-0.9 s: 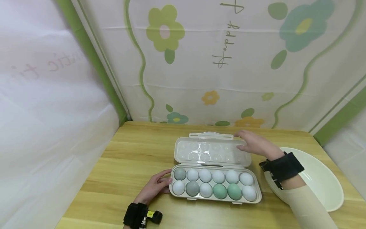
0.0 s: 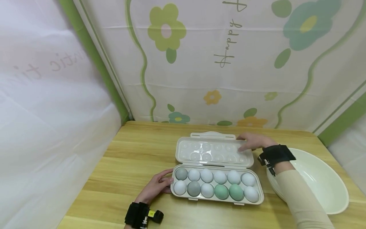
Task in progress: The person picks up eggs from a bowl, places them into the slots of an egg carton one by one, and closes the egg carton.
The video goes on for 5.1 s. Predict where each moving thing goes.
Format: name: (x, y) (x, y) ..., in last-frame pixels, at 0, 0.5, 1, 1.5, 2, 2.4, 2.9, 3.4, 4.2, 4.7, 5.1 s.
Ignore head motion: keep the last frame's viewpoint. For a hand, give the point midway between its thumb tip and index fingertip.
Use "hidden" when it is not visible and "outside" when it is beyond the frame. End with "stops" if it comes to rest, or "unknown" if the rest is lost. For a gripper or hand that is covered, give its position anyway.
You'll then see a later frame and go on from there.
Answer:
white plastic egg carton with hinged lid: (216, 169) (216, 168) (217, 168) (217, 170) (218, 174) (217, 176) (217, 180) (218, 181) (216, 183) stops
left hand: (174, 176) (174, 176) (174, 176) (174, 176) (170, 172) (169, 172) (167, 171) (170, 174) (172, 182) (174, 180) (176, 176)
right hand: (239, 146) (239, 145) (242, 146) (246, 149) (248, 159) (249, 166) (249, 178) (249, 191) (251, 205) stops

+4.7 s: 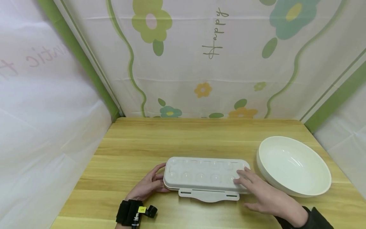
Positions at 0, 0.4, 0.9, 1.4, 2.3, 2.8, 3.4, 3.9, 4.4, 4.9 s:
left hand: (166, 175) (168, 170) (170, 171) (173, 169) (180, 172) (183, 174) (188, 183) stops

